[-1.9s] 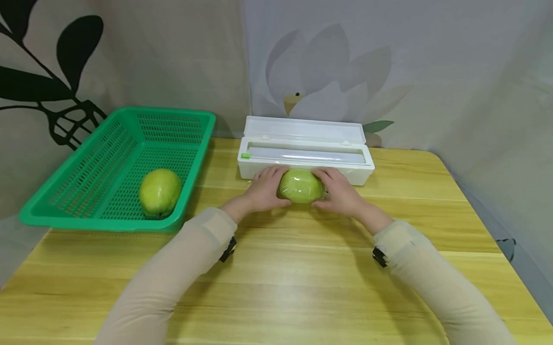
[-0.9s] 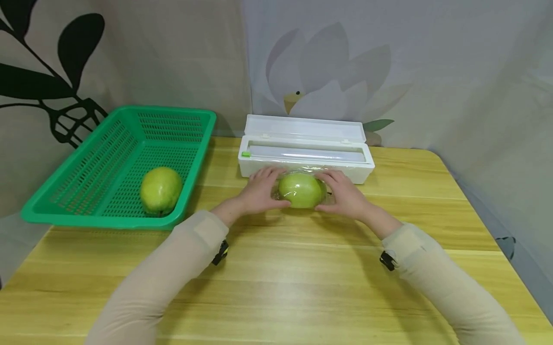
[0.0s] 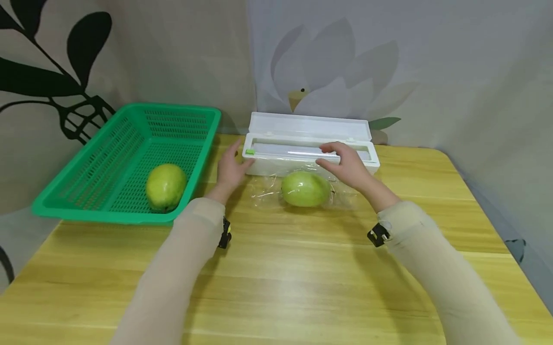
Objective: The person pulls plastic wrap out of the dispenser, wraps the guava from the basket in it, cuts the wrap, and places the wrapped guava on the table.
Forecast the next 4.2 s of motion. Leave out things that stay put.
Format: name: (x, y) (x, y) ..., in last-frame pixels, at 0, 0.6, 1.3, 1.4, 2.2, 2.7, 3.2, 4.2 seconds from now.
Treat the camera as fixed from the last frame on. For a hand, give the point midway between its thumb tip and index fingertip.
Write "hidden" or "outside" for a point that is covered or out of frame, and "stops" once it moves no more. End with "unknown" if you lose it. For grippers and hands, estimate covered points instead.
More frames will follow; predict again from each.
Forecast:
right hand: (312, 154) (260, 148) (248, 151) (248, 153) (249, 154) (250, 155) (251, 154) (254, 155)

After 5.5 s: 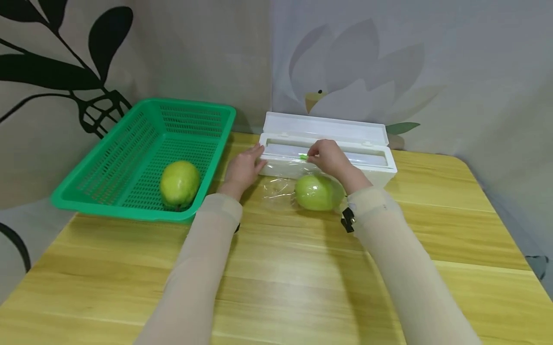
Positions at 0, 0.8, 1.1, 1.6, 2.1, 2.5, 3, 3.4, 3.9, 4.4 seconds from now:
small green slide cutter: (304, 157) (329, 159) (333, 160) (356, 163) (362, 163) (378, 166) (383, 165) (384, 166) (386, 166) (391, 166)
right hand: (303, 159) (326, 161) (332, 161) (355, 164) (361, 166) (376, 167) (381, 166) (383, 167) (384, 166) (389, 168)

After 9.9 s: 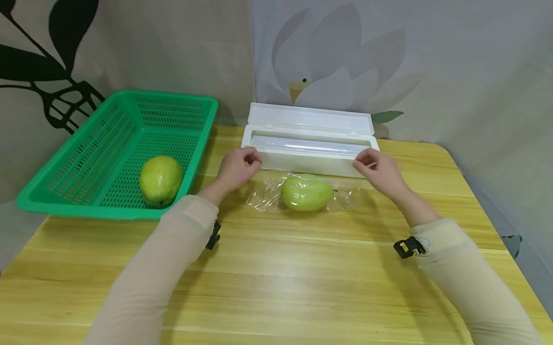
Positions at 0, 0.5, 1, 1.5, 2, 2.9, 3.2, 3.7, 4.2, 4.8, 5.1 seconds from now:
green guava: (308, 193) (304, 188) (301, 182) (302, 181) (304, 184) (305, 187) (305, 187) (305, 191) (314, 201) stops
clear plastic wrap sheet: (306, 187) (292, 186) (294, 180) (295, 179) (303, 183) (302, 188) (301, 189) (300, 193) (309, 209) (311, 213) (311, 214)
left hand: (254, 164) (254, 161) (260, 186) (260, 173) (299, 171) (301, 177) (298, 170) (299, 181) (302, 195) (299, 180) (308, 173)

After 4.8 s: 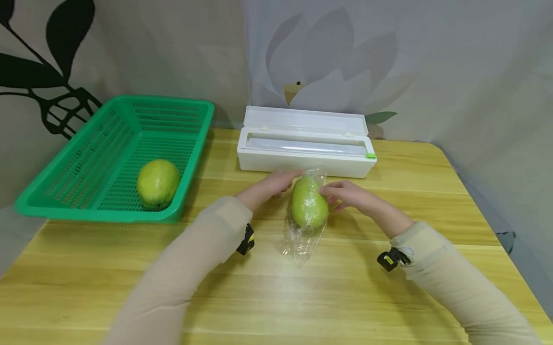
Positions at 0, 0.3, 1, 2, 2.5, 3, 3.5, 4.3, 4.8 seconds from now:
left hand: (295, 180) (303, 174) (301, 169) (303, 167) (309, 171) (304, 172) (299, 183) (301, 188) (301, 188)
right hand: (316, 191) (315, 190) (319, 180) (313, 176) (314, 173) (306, 184) (305, 187) (311, 190) (312, 188)

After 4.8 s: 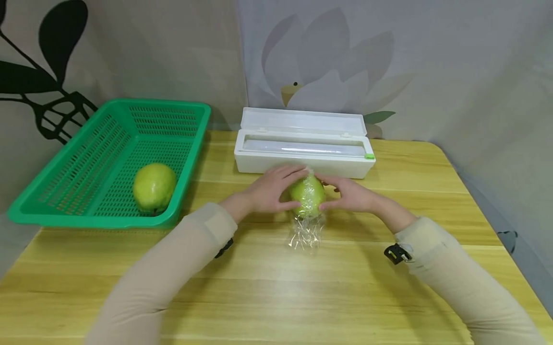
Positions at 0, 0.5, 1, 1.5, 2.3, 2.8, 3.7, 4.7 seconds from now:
clear plastic wrap sheet: (307, 209) (309, 207) (310, 203) (310, 202) (310, 199) stops
left hand: (300, 190) (293, 225) (295, 221) (295, 218) (294, 220) (296, 214) (297, 202) (298, 195)
right hand: (310, 189) (314, 188) (323, 201) (313, 235) (317, 224) (317, 216) (317, 189) (317, 187)

